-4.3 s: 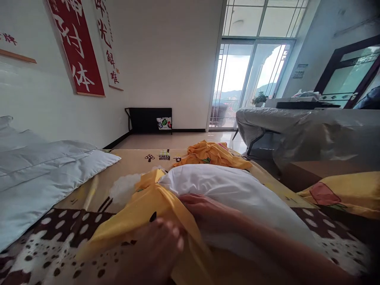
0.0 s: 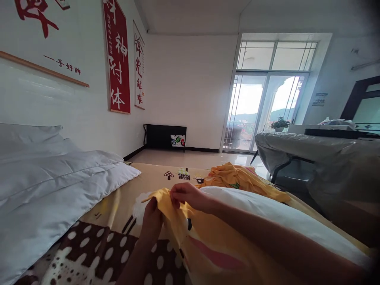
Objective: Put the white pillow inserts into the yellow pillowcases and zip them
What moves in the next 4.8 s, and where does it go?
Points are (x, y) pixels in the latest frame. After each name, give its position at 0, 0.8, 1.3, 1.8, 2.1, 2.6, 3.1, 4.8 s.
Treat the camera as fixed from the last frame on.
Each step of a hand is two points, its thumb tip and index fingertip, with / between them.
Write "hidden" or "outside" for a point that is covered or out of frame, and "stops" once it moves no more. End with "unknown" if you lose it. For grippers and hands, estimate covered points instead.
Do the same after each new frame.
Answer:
yellow pillowcase with cartoon face: (211, 245) (207, 245) (206, 246) (203, 244) (203, 243) (204, 245) (199, 241) (176, 241)
right hand: (171, 196)/(173, 199) (175, 191)/(177, 194) (175, 207)/(181, 211) (178, 197)/(182, 201) (178, 194)/(181, 199) (170, 204)/(170, 210) (162, 205)/(155, 209) unknown

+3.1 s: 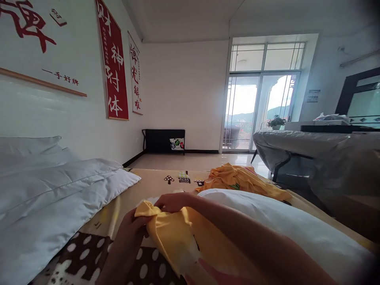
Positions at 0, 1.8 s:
yellow pillowcase with cartoon face: (199, 245) (177, 247)
left hand: (153, 215)/(151, 213) (127, 205)/(136, 198)

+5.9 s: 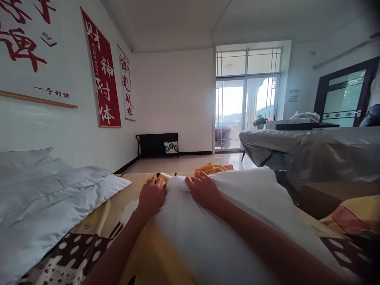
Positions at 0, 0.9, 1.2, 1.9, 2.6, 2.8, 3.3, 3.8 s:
white pillow insert: (240, 218) (254, 226) (250, 228) (257, 229) (268, 230) (257, 225) (247, 212) (229, 203)
yellow pillowcase with cartoon face: (151, 237) (155, 211) (155, 220) (160, 229) (162, 194) (173, 183) (164, 202) (160, 199)
left hand: (162, 188)/(161, 185) (184, 188)/(186, 185) (187, 206)/(191, 204) (208, 251)/(209, 244) (193, 207)/(192, 211) (166, 199)/(166, 192) (151, 178)/(151, 180) (141, 183)/(141, 183)
right hand: (193, 185)/(189, 185) (178, 239)/(174, 230) (190, 211)/(189, 211) unknown

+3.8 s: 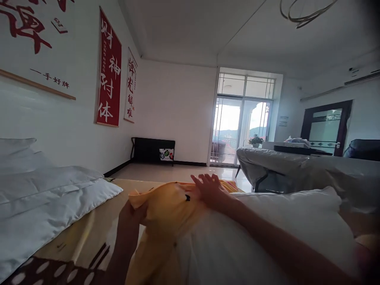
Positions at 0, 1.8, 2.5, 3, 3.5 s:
white pillow insert: (258, 236) (261, 248) stops
yellow pillowcase with cartoon face: (169, 222) (163, 240) (162, 241) (147, 245) (165, 231)
right hand: (204, 195)/(191, 178) (151, 209)/(166, 211) (152, 206)/(157, 208) (141, 220)/(142, 223) (170, 170)/(167, 175)

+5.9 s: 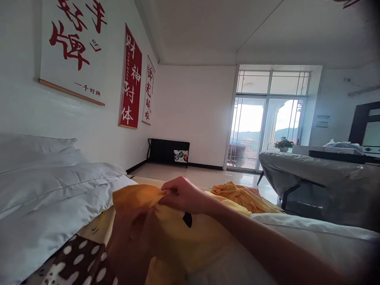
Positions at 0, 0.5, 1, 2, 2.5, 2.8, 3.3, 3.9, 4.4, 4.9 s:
yellow pillowcase with cartoon face: (178, 230) (179, 235) (179, 231) (181, 230) (184, 235) (186, 229) (184, 231) (181, 232) (187, 234) (186, 235)
left hand: (153, 209)/(148, 213) (150, 211)/(146, 214) (155, 208)/(146, 211) (151, 203)/(134, 196) (154, 213)/(153, 209) (151, 199)/(149, 206) (136, 205)/(140, 205) (135, 202)/(142, 203) (156, 209)/(152, 205) (147, 207)/(147, 206)
right hand: (160, 203)/(169, 206) (158, 208)/(169, 208) (162, 203)/(163, 203) (172, 192)/(170, 191) (164, 199)/(162, 205) (167, 187)/(166, 192) (153, 204)/(172, 198) (160, 199)/(159, 198) (157, 202)/(159, 204) (174, 210)/(172, 210)

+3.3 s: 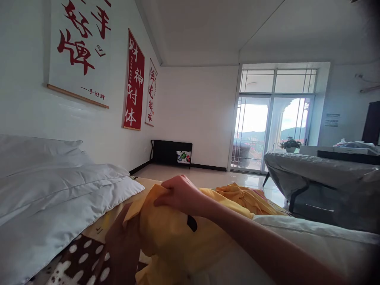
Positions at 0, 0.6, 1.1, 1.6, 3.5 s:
left hand: (138, 206)/(142, 205) (136, 202)/(143, 204) (157, 209)/(154, 206) (148, 208)/(148, 207) (142, 212)/(142, 205)
right hand: (154, 205)/(173, 199) (161, 200)/(160, 198) (158, 203)/(160, 205) (175, 211)/(172, 211) (215, 227)/(208, 211)

